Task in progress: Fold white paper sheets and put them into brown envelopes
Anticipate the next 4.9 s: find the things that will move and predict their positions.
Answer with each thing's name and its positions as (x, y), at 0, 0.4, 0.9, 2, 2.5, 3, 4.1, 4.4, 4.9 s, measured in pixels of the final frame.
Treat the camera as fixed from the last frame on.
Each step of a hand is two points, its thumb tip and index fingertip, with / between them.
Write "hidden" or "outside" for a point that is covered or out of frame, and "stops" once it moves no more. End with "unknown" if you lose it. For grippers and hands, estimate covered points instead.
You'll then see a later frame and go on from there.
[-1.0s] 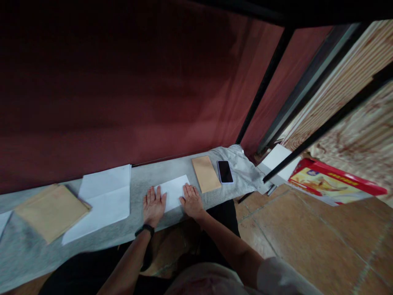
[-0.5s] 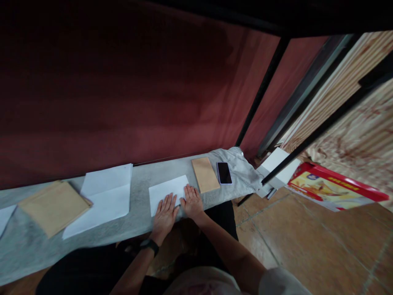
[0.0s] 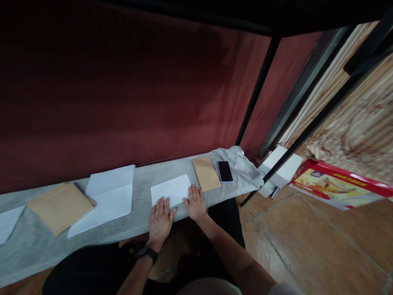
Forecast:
left hand: (174, 211)/(167, 200) (174, 211)/(172, 200) (174, 211)/(172, 200) (170, 195)/(170, 186) (171, 194)/(169, 185) (170, 199)/(169, 190) (177, 215)/(176, 203) (180, 216)/(178, 203) (181, 217)/(179, 204)
right hand: (185, 199)/(190, 188) (186, 203)/(193, 191) (179, 211)/(179, 199) (173, 188)/(175, 181) (179, 187)/(185, 178) (181, 202)/(185, 190) (184, 203)/(190, 192) (184, 204)/(190, 192) (188, 198)/(191, 190)

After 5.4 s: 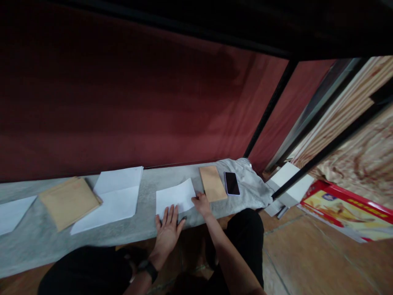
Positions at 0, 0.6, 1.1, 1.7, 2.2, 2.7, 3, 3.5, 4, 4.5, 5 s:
folded white paper sheet: (176, 199) (168, 192) (178, 200) stops
left hand: (182, 221)/(179, 207) (165, 198)/(171, 194) (163, 209)/(158, 199) (181, 206)/(181, 196) (175, 206)/(177, 197) (178, 205)/(177, 194) (179, 205)/(178, 194) (178, 219)/(181, 207) (177, 226)/(179, 212) (176, 225)/(178, 213) (182, 203)/(181, 193)
right hand: (195, 199)/(193, 200) (190, 198)/(190, 194) (196, 204)/(197, 197) (182, 208)/(185, 197) (177, 199)/(177, 192) (183, 199)/(188, 189) (185, 207)/(189, 195) (187, 209)/(194, 197) (194, 225)/(194, 211) (186, 218)/(185, 206) (184, 217)/(186, 205)

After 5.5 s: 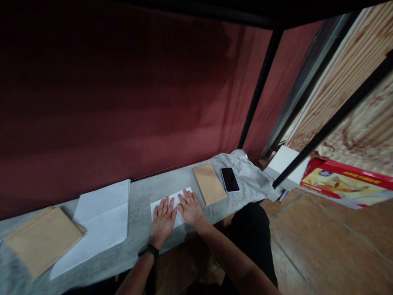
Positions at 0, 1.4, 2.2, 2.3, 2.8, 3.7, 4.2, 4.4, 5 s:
left hand: (175, 211)/(173, 200) (170, 227)/(162, 213) (171, 226)/(162, 213) (171, 226)/(162, 213) (170, 226)/(162, 213) (169, 226)/(162, 213) (169, 224)/(162, 213) (174, 217)/(168, 206) (181, 211)/(176, 200)
right hand: (177, 206)/(179, 196) (180, 217)/(183, 204) (186, 225)/(190, 209) stops

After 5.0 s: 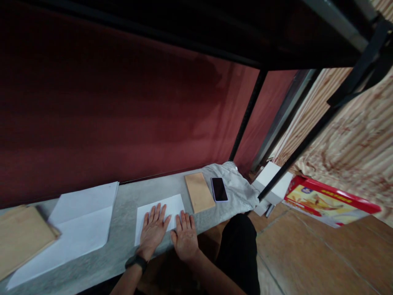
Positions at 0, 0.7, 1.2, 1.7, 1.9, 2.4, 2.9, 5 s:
left hand: (168, 219)/(164, 207) (165, 218)/(165, 207) (156, 223)/(150, 212) (157, 223)/(151, 212) (157, 224)/(150, 212) (158, 223)/(152, 212) (181, 206)/(181, 197) (158, 236)/(155, 221)
right hand: (170, 234)/(176, 217) (167, 215)/(168, 207) (167, 216)/(171, 204) (168, 215)/(172, 203) (163, 216)/(166, 204) (173, 225)/(179, 210) (173, 224)/(179, 210) (179, 216)/(181, 218)

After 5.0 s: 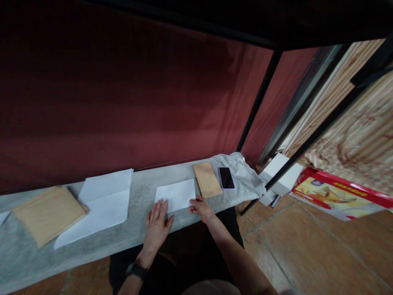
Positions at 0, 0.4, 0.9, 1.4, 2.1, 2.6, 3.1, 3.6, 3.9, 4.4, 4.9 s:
folded white paper sheet: (175, 197) (181, 200) (174, 202) (173, 206) (171, 198) stops
left hand: (170, 216)/(166, 203) (173, 216)/(179, 204) (160, 222)/(168, 214) (160, 226)/(165, 220) (159, 209)/(158, 206) (160, 207)/(155, 203) (160, 209)/(159, 204) (183, 202)/(181, 194) (172, 206)/(168, 196) (172, 205)/(162, 197) (173, 205)/(162, 197)
right hand: (188, 199)/(190, 201) (185, 219)/(184, 216) (198, 213)/(193, 199) (196, 212)/(186, 208) (186, 198)/(186, 199) (186, 198)/(186, 191) (176, 209)/(177, 199) (177, 210)/(177, 198) (178, 209)/(178, 198) (177, 199)/(181, 188) (179, 212)/(179, 200)

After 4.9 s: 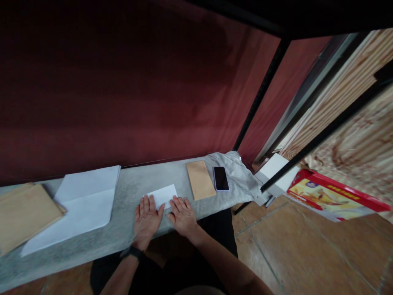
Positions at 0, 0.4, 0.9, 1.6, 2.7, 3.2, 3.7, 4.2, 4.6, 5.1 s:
left hand: (162, 207)/(150, 198) (176, 202)/(175, 192) (162, 205)/(158, 194) (162, 206)/(157, 195) (164, 207)/(156, 195) (165, 206)/(162, 197) (157, 209)/(151, 199) stops
right hand: (168, 215)/(169, 202) (170, 216)/(170, 203) (168, 215)/(170, 202) (168, 203)/(169, 193) (168, 204)/(170, 192) (169, 203)/(171, 192) (163, 204)/(164, 193) (167, 202)/(171, 189) (167, 201)/(173, 189) (172, 206)/(175, 193)

